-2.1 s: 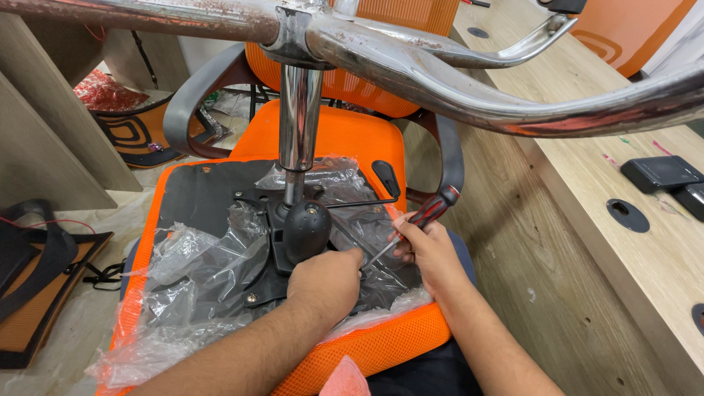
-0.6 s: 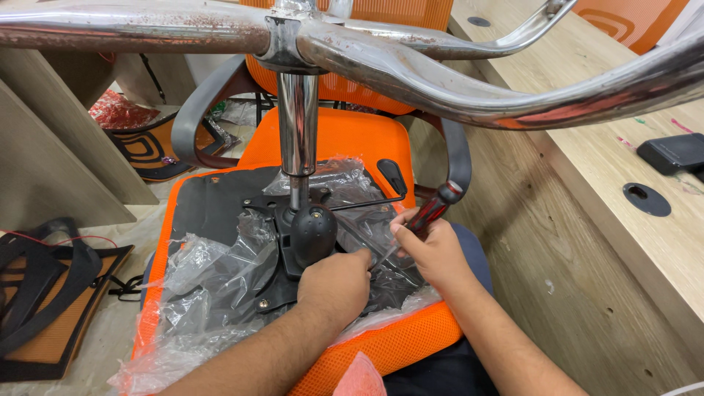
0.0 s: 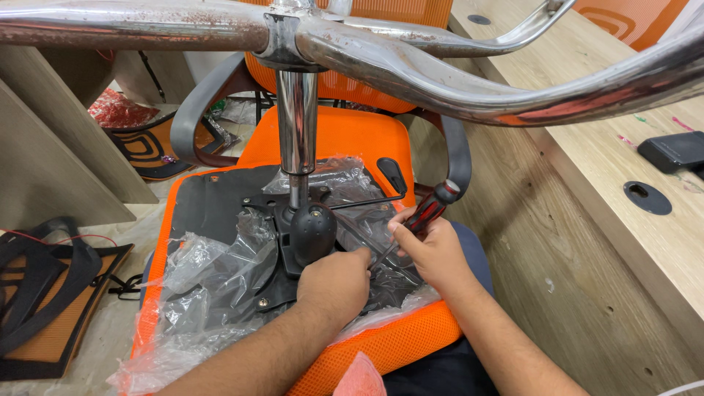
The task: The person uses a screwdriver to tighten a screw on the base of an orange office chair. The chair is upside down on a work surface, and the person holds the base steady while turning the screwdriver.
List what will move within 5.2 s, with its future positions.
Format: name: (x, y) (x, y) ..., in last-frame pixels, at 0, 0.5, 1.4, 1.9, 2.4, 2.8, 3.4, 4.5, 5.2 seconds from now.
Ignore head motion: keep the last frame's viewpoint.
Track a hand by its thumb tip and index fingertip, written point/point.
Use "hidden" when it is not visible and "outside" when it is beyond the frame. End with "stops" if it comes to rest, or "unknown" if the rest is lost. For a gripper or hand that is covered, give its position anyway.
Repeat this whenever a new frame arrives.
right hand: (393, 227)/(392, 226) (394, 227)/(394, 225) (406, 222)/(399, 211) (410, 222)/(404, 214) (408, 221)/(404, 216) (400, 221)/(401, 219) (409, 224)/(402, 213) (400, 226)/(399, 219) (404, 219)/(403, 219)

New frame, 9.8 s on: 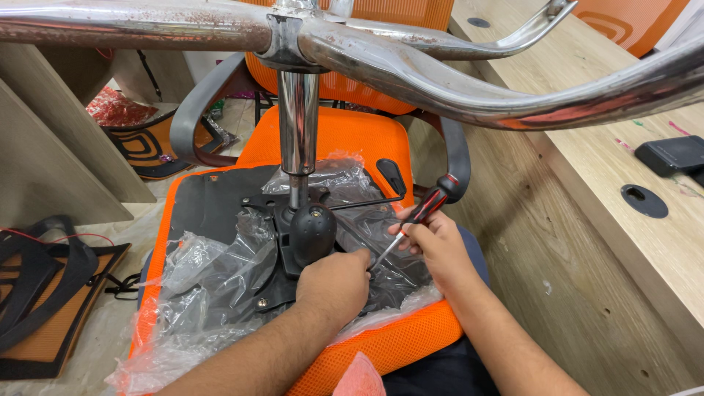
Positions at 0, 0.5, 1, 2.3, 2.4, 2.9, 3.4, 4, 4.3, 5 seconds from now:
red and black screwdriver: (419, 215) (415, 212) (417, 213) (415, 217) (416, 217) (426, 214) (425, 212) (399, 204) (416, 212) (408, 212)
right hand: (407, 224)/(402, 215) (406, 226)/(402, 212) (404, 227)/(401, 211) (400, 229)/(400, 220) (396, 231)/(398, 225) (411, 211)/(407, 212) (411, 218)/(407, 208) (386, 213)/(386, 209) (392, 216)/(402, 207) (388, 227)/(390, 212)

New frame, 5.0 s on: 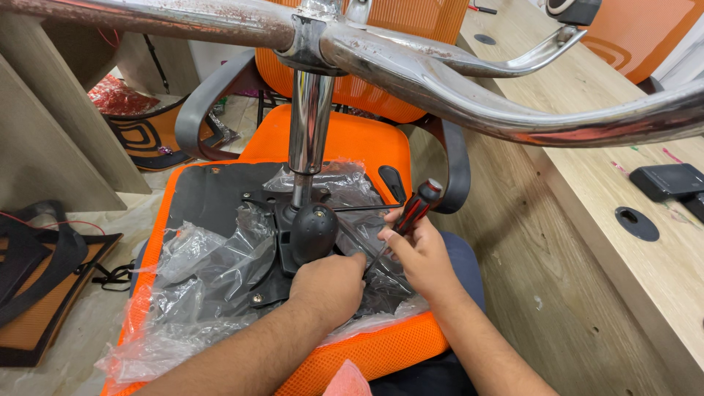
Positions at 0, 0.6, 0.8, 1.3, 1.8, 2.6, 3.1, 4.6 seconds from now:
right hand: (387, 233)/(390, 218) (393, 226)/(392, 218) (387, 235)/(390, 216) (386, 234)/(386, 219) (398, 222)/(398, 223) (397, 231)/(392, 220) (397, 230)/(392, 218) (402, 224)/(397, 224)

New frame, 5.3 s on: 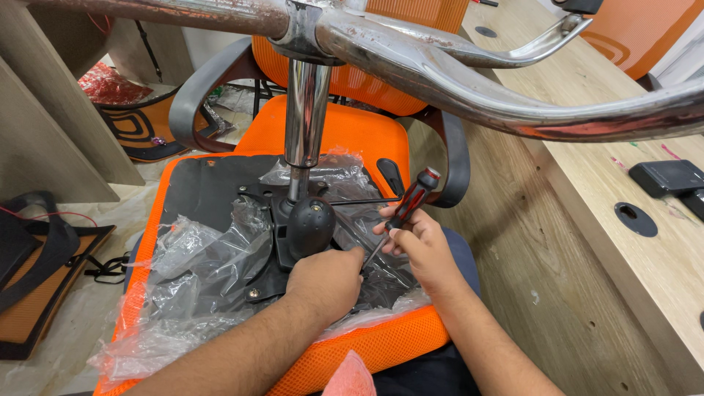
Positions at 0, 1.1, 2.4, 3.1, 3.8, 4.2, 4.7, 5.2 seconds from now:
right hand: (393, 231)/(384, 214) (391, 221)/(391, 221) (395, 222)/(393, 212) (386, 223)/(391, 219) (404, 218)/(397, 213) (395, 216)/(397, 216) (397, 216)/(401, 218) (390, 222)/(394, 220)

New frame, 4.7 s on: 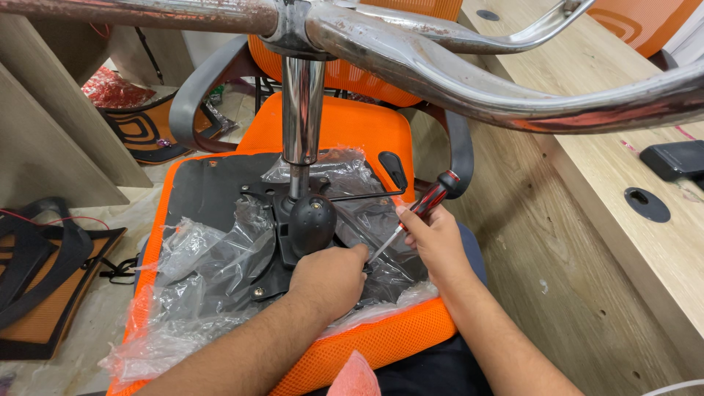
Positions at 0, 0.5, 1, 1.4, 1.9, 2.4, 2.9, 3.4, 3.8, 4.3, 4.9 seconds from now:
red and black screwdriver: (420, 210) (416, 208) (416, 218) (413, 210) (412, 208) (412, 207) (410, 206) (413, 205) (411, 206) (410, 206) (403, 202)
right hand: (400, 209)/(405, 211) (393, 216)/(397, 214) (388, 223)/(392, 218) (397, 224)/(390, 210) (398, 223)/(390, 207) (397, 219)/(394, 207) (393, 222)/(389, 208) (396, 218)/(395, 208) (394, 218)/(393, 207) (391, 218)/(390, 211) (387, 226)/(386, 211)

